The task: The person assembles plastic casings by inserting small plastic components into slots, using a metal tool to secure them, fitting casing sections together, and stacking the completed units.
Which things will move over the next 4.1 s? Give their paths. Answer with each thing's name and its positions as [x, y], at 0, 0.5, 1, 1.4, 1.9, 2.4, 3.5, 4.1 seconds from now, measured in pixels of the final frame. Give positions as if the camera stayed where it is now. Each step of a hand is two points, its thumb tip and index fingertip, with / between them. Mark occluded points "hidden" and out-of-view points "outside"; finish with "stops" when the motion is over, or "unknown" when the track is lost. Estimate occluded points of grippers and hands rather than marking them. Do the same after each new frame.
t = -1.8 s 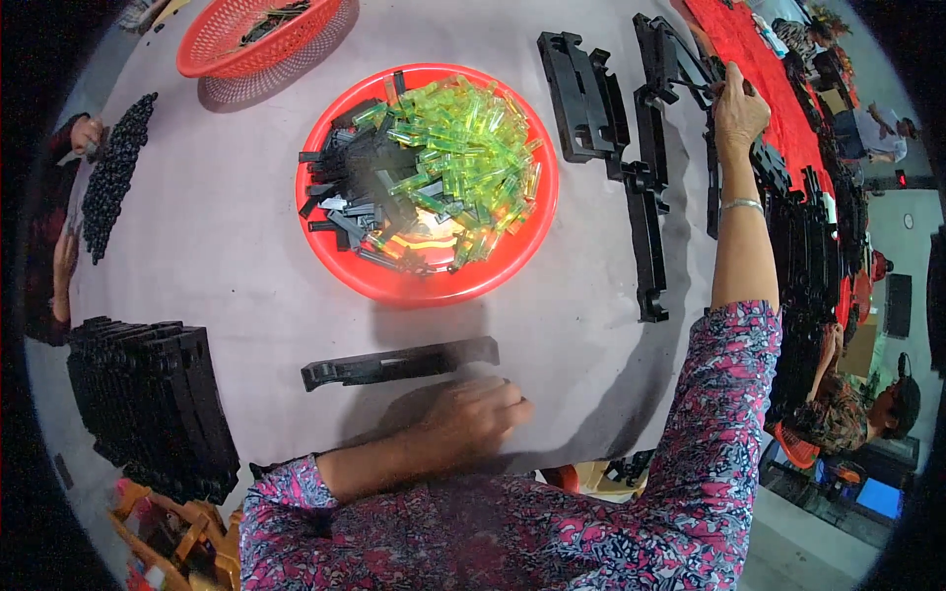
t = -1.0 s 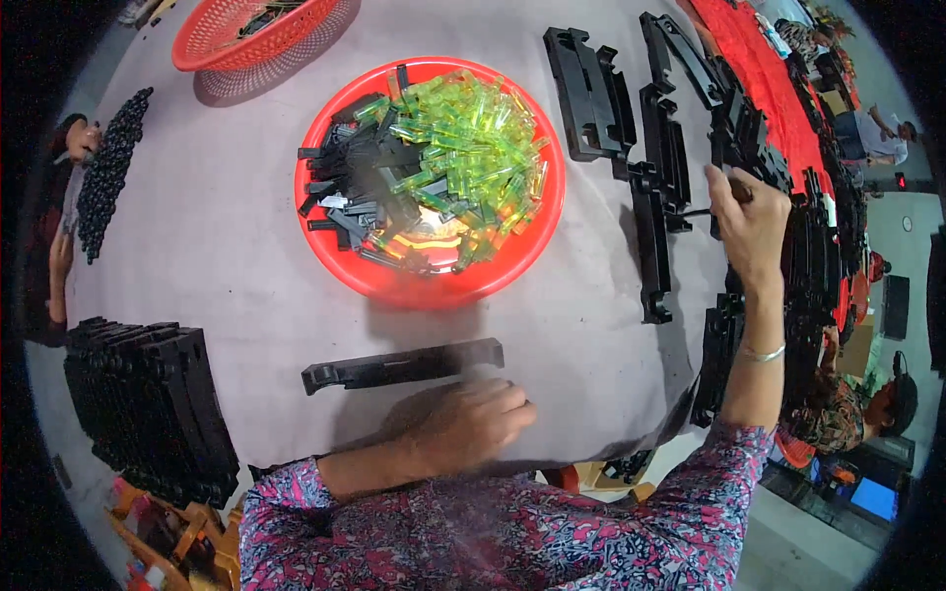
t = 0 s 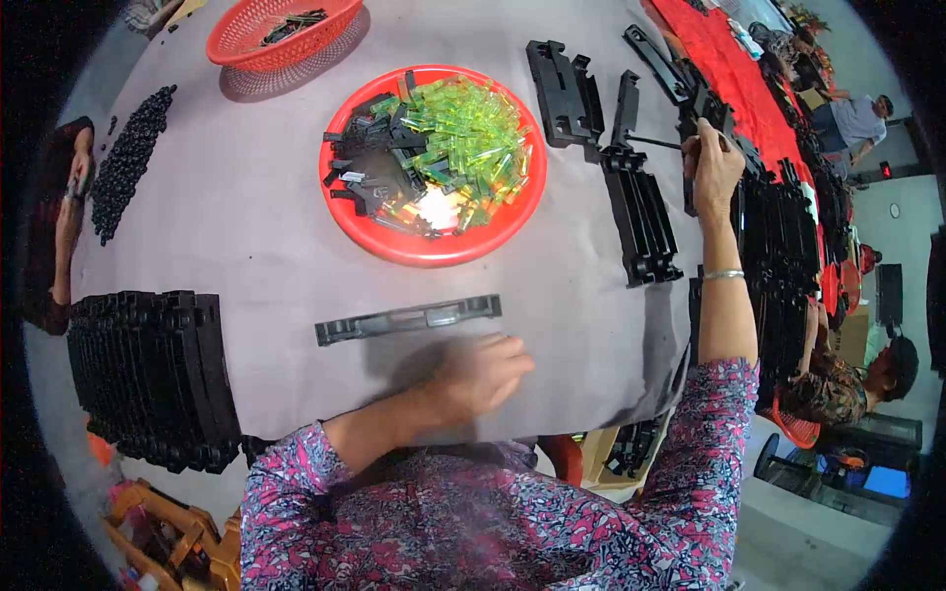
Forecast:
metal rod tool with loop handle: [677, 146] [634, 111] [644, 155] [622, 278] [543, 290] [571, 275] [566, 307] [566, 307]
long black slotted plastic casing: [409, 319] [409, 319] [409, 319] [409, 319] [409, 319] [409, 309] [442, 371] [454, 377]
small translucent green plastic insert: hidden hidden hidden hidden hidden hidden [481, 201] [499, 257]
left hand: [514, 381]/[523, 370] [519, 373]/[529, 361] [523, 366]/[526, 357] [509, 390]/[516, 376] [461, 425]/[470, 418] [381, 326]/[373, 290] [409, 388]/[407, 361] [422, 396]/[418, 371]
right hand: [707, 119]/[694, 145] [669, 85]/[651, 109] [654, 129]/[637, 160] [635, 273]/[637, 288] [523, 341]/[541, 335] [556, 312]/[570, 309] [487, 201]/[474, 186] [498, 259]/[493, 241]

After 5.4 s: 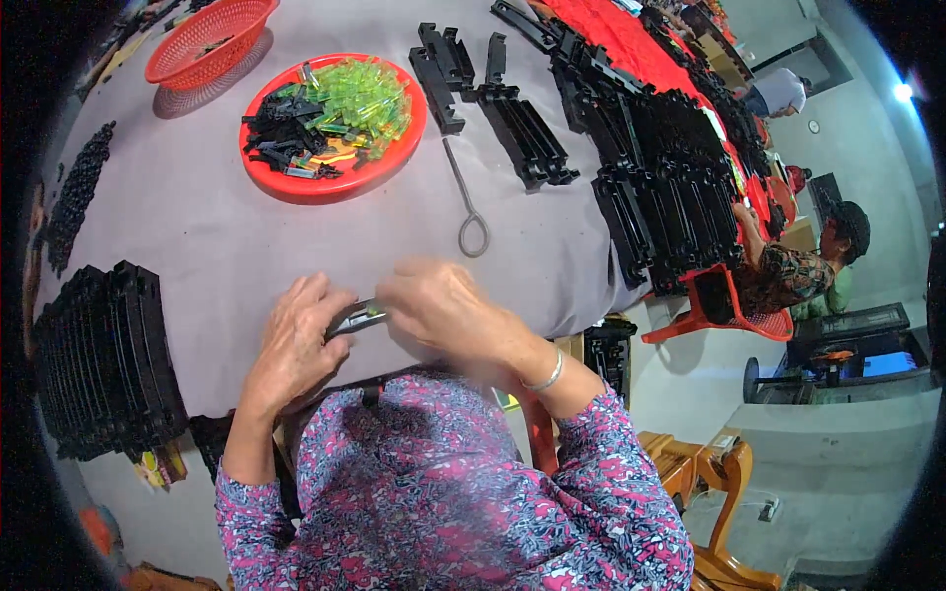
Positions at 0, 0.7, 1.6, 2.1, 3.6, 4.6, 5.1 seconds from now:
metal rod tool with loop handle: [466, 202] [466, 202] [466, 202] [466, 202] [457, 200] [362, 350] [369, 330]
long black slotted plastic casing: [372, 310] [380, 304] [359, 309] [361, 311] [360, 311] [357, 321] [357, 321]
left hand: [342, 341]/[346, 303] [350, 329]/[346, 295] [361, 325]/[359, 293] [358, 310]/[356, 293] [342, 338]/[336, 298] [336, 310]/[353, 295] [322, 304]/[371, 325]
right hand: [396, 312]/[390, 302] [403, 295]/[403, 285] [381, 302]/[379, 295] [376, 305]/[377, 299] [466, 204]/[474, 191] [398, 356]/[369, 312] [442, 363]/[394, 339]

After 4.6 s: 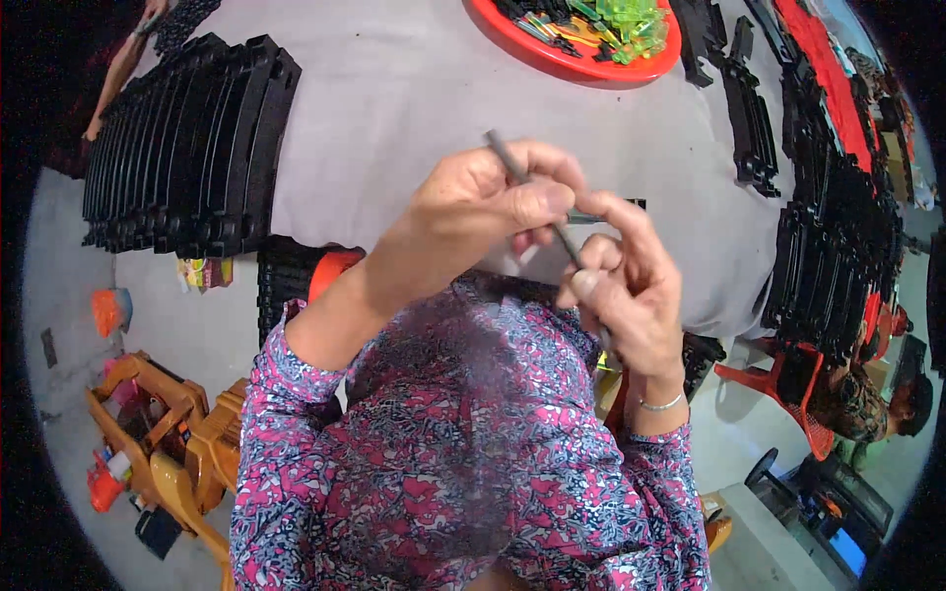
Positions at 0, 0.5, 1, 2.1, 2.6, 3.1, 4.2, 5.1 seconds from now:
metal rod tool with loop handle: [573, 254] [631, 244] [665, 184] [618, 203] [651, 190] [692, 147] [693, 161] [693, 161]
long black slotted plastic casing: [569, 216] [569, 216] [532, 205] [519, 207] [531, 210] [535, 205] [548, 215] [541, 216]
small translucent green plastic insert: hidden hidden [537, 200] [527, 201] [537, 203] [536, 199] [554, 209] [554, 210]
small flat black plastic strip: hidden hidden hidden hidden hidden hidden [565, 18] [548, 133]
left hand: [559, 192]/[572, 184] [555, 177]/[584, 228] [518, 219]/[523, 165] [512, 226]/[517, 195] [516, 230]/[520, 193] [505, 219]/[513, 189] [519, 234]/[526, 198] [524, 169]/[513, 120]
right hand: [587, 277]/[576, 211] [697, 329]/[622, 263] [783, 162]/[681, 171] [630, 152]/[597, 210] [727, 145]/[682, 199] [677, 132]/[685, 155] [559, 13]/[564, 11] [564, 154]/[575, 142]

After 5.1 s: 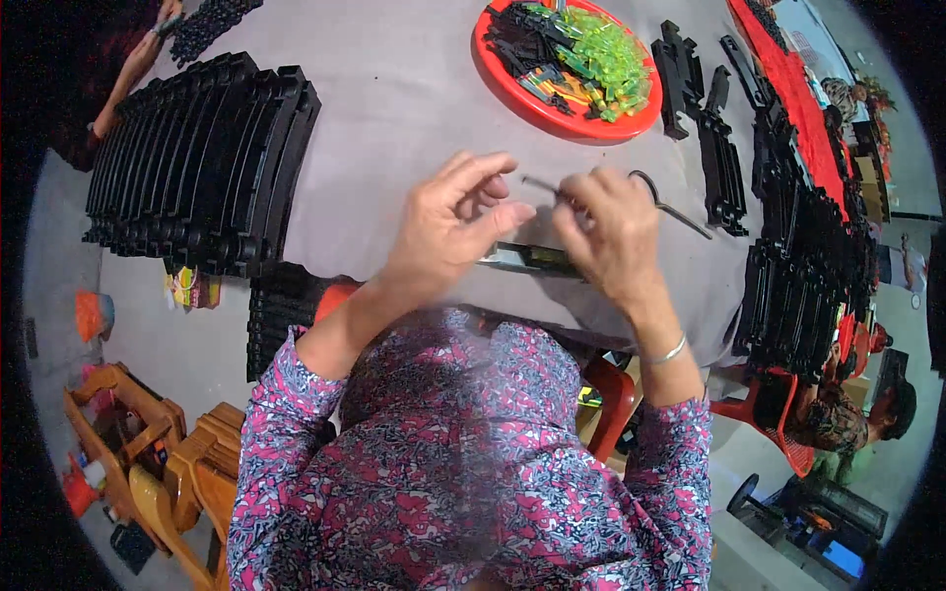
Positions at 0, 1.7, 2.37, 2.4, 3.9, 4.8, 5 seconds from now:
small flat black plastic strip: [547, 188] [556, 258] [555, 259] [554, 259] [557, 263] hidden hidden
left hand: [527, 219]/[519, 175] [517, 277]/[522, 245] [523, 281]/[531, 244] [523, 280]/[531, 244] [512, 283]/[530, 268] [516, 279]/[536, 266] [508, 282]/[523, 270]
right hand: [559, 206]/[570, 196] [579, 259]/[585, 260] [580, 257]/[588, 258] [581, 257]/[589, 258] [573, 261]/[580, 251] [550, 257]/[548, 249] [541, 261]/[540, 254]

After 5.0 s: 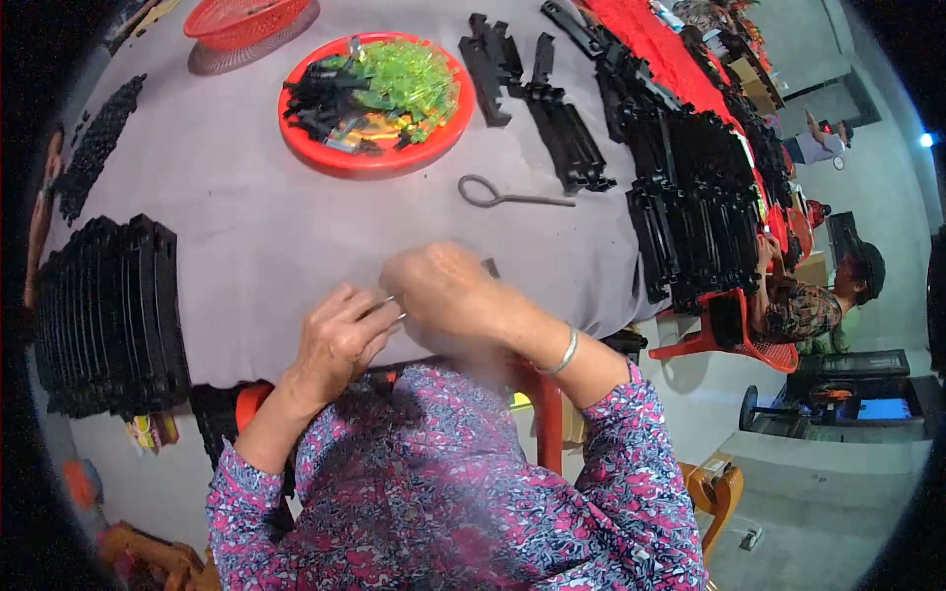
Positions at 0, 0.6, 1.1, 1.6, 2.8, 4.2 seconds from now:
metal rod tool with loop handle: [513, 198] [513, 198] [513, 198] [513, 198] [501, 206] [480, 257]
long black slotted plastic casing: [401, 307] [408, 298] [410, 296] [434, 287] [406, 300] [414, 299]
small flat black plastic strip: hidden [411, 293] [412, 291] [444, 283] [416, 294] hidden
left hand: [387, 326]/[393, 311] [404, 323]/[401, 303] [404, 323]/[400, 301] [418, 315]/[422, 296] [399, 316]/[406, 301] [409, 318]/[414, 299]
right hand: [409, 295]/[406, 288] [426, 279]/[420, 268] [423, 278]/[416, 271] [508, 227]/[514, 234] [486, 206]/[484, 185] [503, 185]/[496, 246]

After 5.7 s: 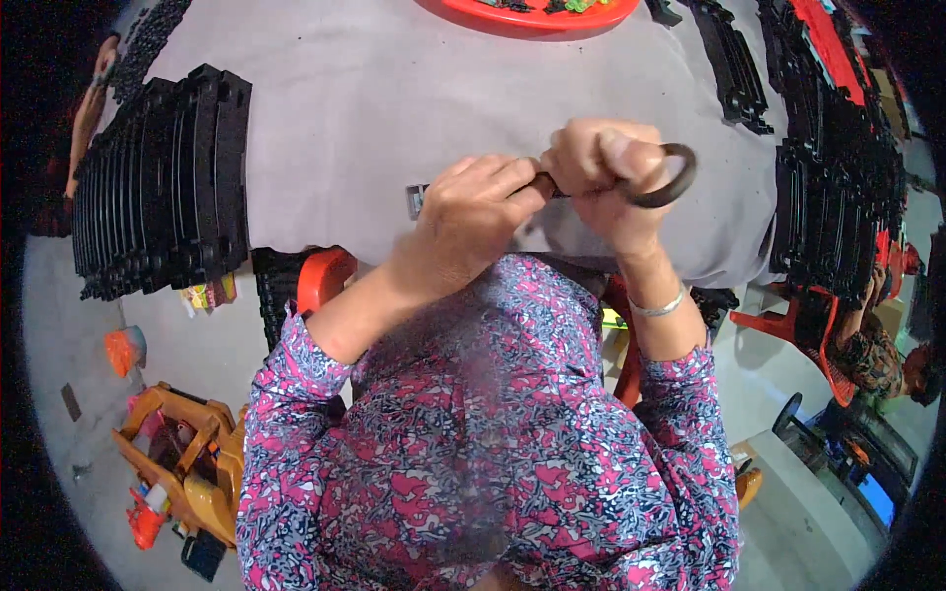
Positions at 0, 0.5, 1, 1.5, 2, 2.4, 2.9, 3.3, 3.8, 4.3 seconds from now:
metal rod tool with loop handle: [606, 179] [652, 168] [650, 173] [652, 170] [708, 157] [648, 153] [540, 271] [689, 189] [620, 109] [622, 111]
left hand: [526, 210]/[541, 188] [521, 208]/[537, 189] [520, 206]/[534, 192] [519, 205]/[535, 185] [517, 202]/[530, 179] [455, 188]/[479, 156] [501, 138]/[527, 90] [525, 218]/[513, 139] [517, 236]/[530, 185] [507, 235]/[534, 188]
right hand: [610, 137]/[612, 177] [726, 129]/[672, 171] [708, 139]/[665, 179] [708, 135]/[662, 173] [776, 115]/[726, 166] [623, 145]/[621, 140] [510, 265]/[495, 270] [757, 133]/[703, 181] [683, 46]/[646, 96] [680, 47]/[647, 97]

